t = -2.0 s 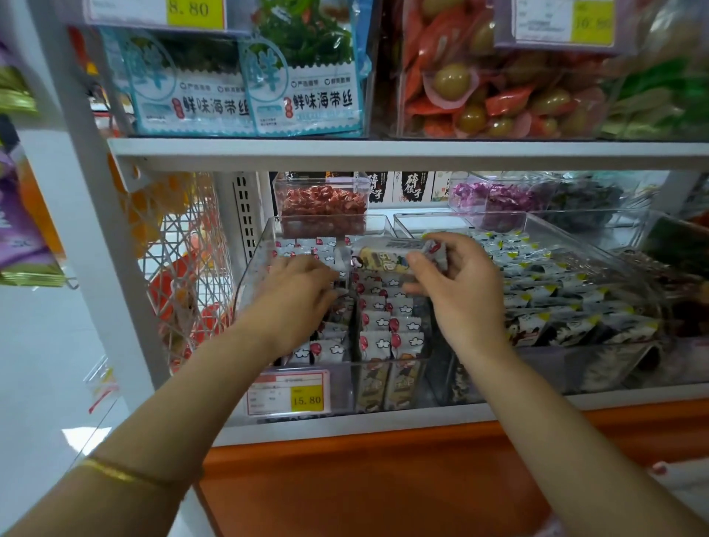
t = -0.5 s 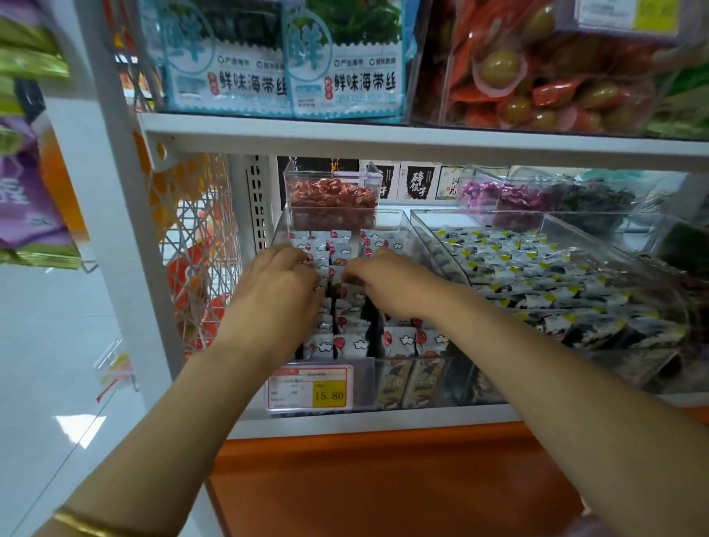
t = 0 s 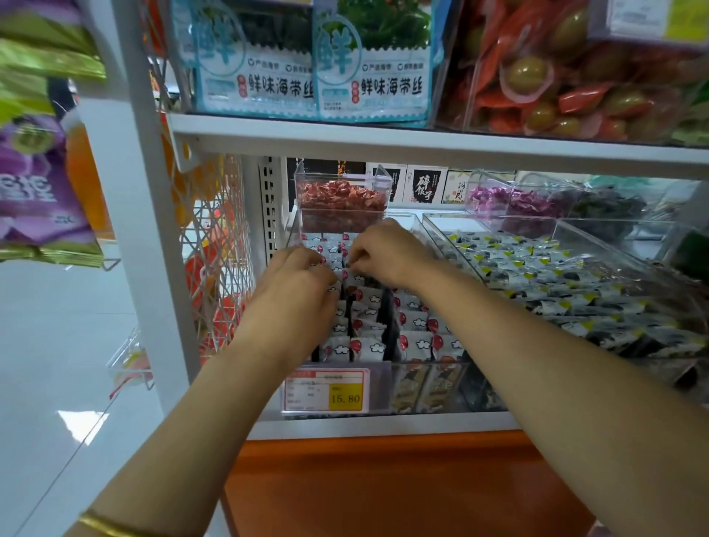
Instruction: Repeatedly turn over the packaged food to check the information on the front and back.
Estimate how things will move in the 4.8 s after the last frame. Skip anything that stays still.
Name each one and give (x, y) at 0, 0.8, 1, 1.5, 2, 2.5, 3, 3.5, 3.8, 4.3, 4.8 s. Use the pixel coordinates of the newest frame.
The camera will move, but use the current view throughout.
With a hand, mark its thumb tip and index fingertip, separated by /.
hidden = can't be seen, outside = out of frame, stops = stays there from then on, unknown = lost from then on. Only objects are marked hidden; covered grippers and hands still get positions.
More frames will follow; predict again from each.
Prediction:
small cartoon snack packet: (354, 275) (407, 269) (401, 279) (403, 276) (410, 288) (426, 304) (407, 317) (399, 272) (439, 255) (434, 253) (365, 265)
left hand: (329, 282)/(332, 268) (349, 273)/(338, 234) (344, 272)/(358, 279) (343, 270)/(366, 283) (375, 279)/(372, 269) (397, 301)/(395, 281) (378, 282)/(376, 311) (375, 274)/(363, 232) (352, 255)/(346, 222) (368, 284)/(361, 287) (368, 293)/(371, 290)
right hand: (350, 265)/(349, 259) (463, 250)/(458, 255) (453, 269)/(442, 272) (461, 274)/(448, 277) (443, 294)/(441, 263) (454, 273)/(451, 294) (435, 286)/(432, 301) (424, 291)/(428, 245) (459, 254)/(463, 245) (448, 245)/(457, 237) (350, 267)/(364, 253)

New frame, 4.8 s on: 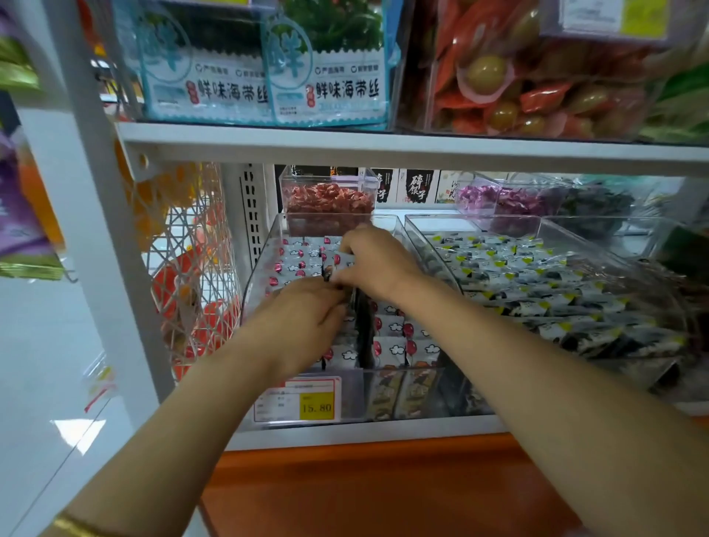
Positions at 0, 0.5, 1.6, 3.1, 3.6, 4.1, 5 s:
small cartoon snack packet: hidden (338, 275) (386, 271) (400, 314) (404, 305) (408, 268) (408, 244)
left hand: (342, 299)/(348, 295) (348, 311)/(349, 304) (336, 272)/(329, 243) (370, 298)/(371, 301) (377, 292)/(383, 281) (350, 268)/(336, 232) (356, 299)/(349, 288)
right hand: (327, 272)/(342, 257) (352, 265)/(334, 269) (433, 256)/(435, 267) (421, 279)/(422, 297) (432, 274)/(430, 295) (434, 262)/(428, 259) (418, 230)/(430, 221)

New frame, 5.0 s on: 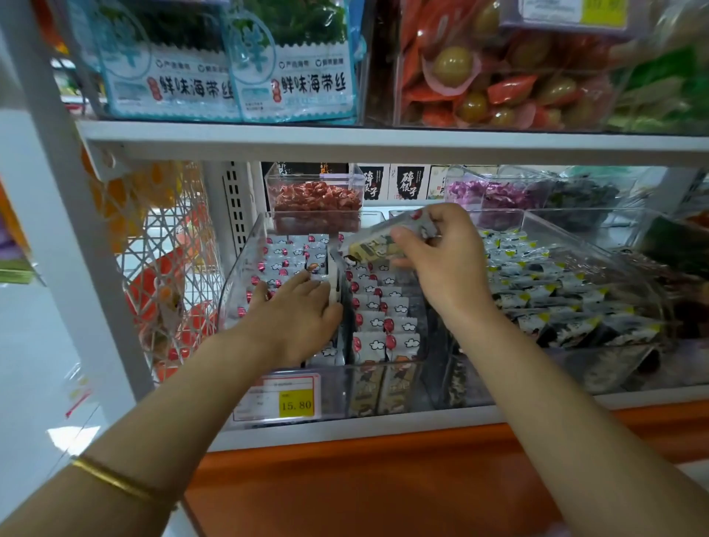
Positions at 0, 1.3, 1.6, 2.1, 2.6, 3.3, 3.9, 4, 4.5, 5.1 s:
small cartoon snack packet: hidden (318, 249) (340, 221) (349, 277) (362, 272) (363, 283) (381, 312) (378, 316) (345, 328) (362, 304)
left hand: (338, 296)/(332, 285) (326, 300)/(313, 269) (307, 279)/(299, 249) (295, 269)/(305, 276) (301, 280)/(314, 263) (320, 291)/(334, 256) (353, 312)/(361, 282) (351, 303)/(358, 297) (314, 288)/(325, 308) (335, 295)/(339, 270)
right hand: (396, 225)/(408, 216) (316, 235)/(315, 240) (368, 198)/(368, 207) (407, 266)/(400, 274) (427, 270)/(421, 273) (402, 275)/(402, 262) (406, 267)/(420, 304) (399, 272)/(413, 308) (379, 305)/(375, 311) (392, 281)/(383, 287)

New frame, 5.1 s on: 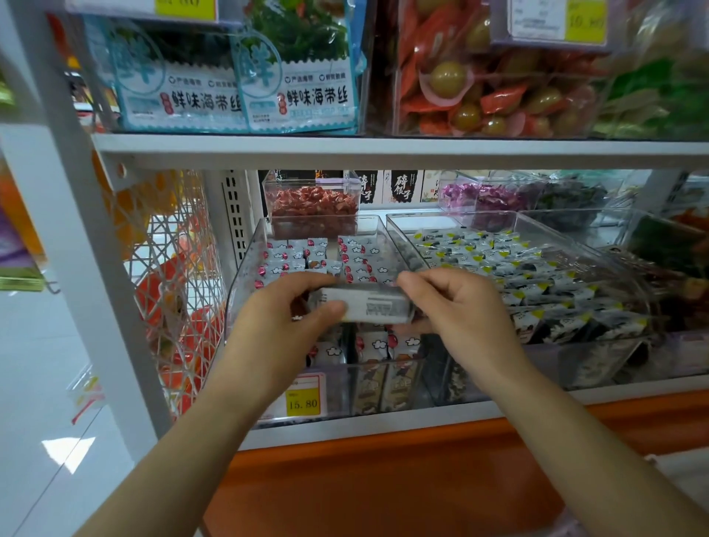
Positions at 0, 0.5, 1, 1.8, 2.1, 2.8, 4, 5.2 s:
small cartoon snack packet: (364, 304) (415, 244) (407, 251) (322, 266) hidden hidden hidden hidden
small cartoon snack packet: hidden hidden hidden hidden (318, 258) (319, 231) (351, 273) (368, 308)
left hand: (339, 296)/(341, 273) (327, 268)/(329, 241) (332, 271)/(323, 277) (342, 298)/(322, 268) (331, 302)/(320, 262) (318, 284)/(317, 255) (288, 267)/(303, 275) (341, 294)/(342, 293)
right hand: (393, 282)/(385, 287) (426, 242)/(440, 229) (416, 241)/(427, 228) (315, 256)/(311, 256) (319, 250)/(306, 255) (318, 208)/(321, 212) (407, 267)/(398, 258) (390, 279)/(387, 289)

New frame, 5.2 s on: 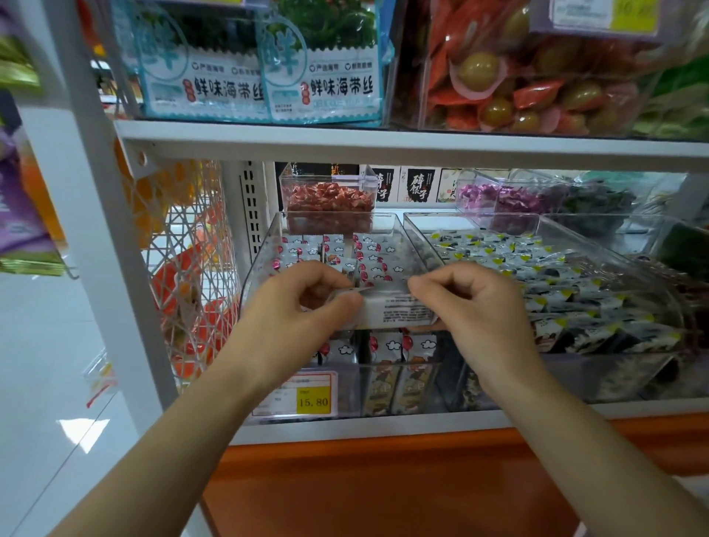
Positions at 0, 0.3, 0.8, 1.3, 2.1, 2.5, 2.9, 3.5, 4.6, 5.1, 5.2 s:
small cartoon snack packet: (384, 308) (369, 316) (388, 294) (424, 244) (419, 241) (351, 222) (330, 241) hidden hidden hidden hidden
small cartoon snack packet: hidden hidden hidden hidden hidden hidden hidden (338, 239) (393, 287) (383, 288) (381, 286)
left hand: (357, 292)/(358, 291) (344, 285)/(325, 319) (369, 290)/(358, 247) (325, 248)/(328, 229) (355, 269)/(337, 261) (349, 273)/(332, 273) (348, 284)/(336, 250) (341, 284)/(335, 253) (346, 283)/(356, 285) (329, 270)/(355, 289) (331, 271)/(353, 277)
right hand: (408, 279)/(405, 289) (399, 285)/(397, 299) (419, 271)/(410, 284) (454, 240)/(444, 252) (442, 233)/(440, 244) (356, 203)/(362, 200) (322, 238)/(324, 232) (336, 226)/(337, 226) (444, 272)/(435, 278) (435, 292)/(435, 275) (434, 289)/(434, 283)

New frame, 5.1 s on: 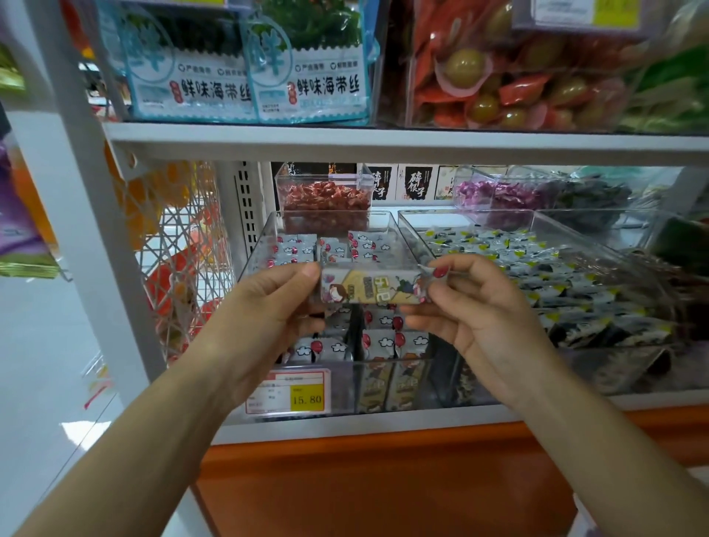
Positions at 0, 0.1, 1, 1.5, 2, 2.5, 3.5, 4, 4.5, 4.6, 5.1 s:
small cartoon snack packet: (373, 286) (371, 284) (377, 316) (357, 287) (410, 209) (400, 206) (334, 219) (329, 243) hidden hidden hidden
left hand: (320, 268)/(345, 287) (321, 270)/(344, 275) (353, 294)/(343, 312) (316, 253)/(330, 287) (353, 269)/(342, 265) (351, 274)/(336, 247) (340, 270)/(330, 252) (340, 268)/(335, 236) (337, 271)/(326, 243) (338, 276)/(334, 252) (349, 309)/(347, 280)
right hand: (426, 289)/(425, 271) (424, 286)/(424, 280) (403, 288)/(404, 302) (386, 305)/(385, 260) (420, 197)/(427, 201) (406, 194)/(416, 197) (338, 209)/(346, 197) (329, 239)/(323, 242) (378, 225)/(360, 218) (393, 237)/(368, 228) (363, 334)/(366, 331)

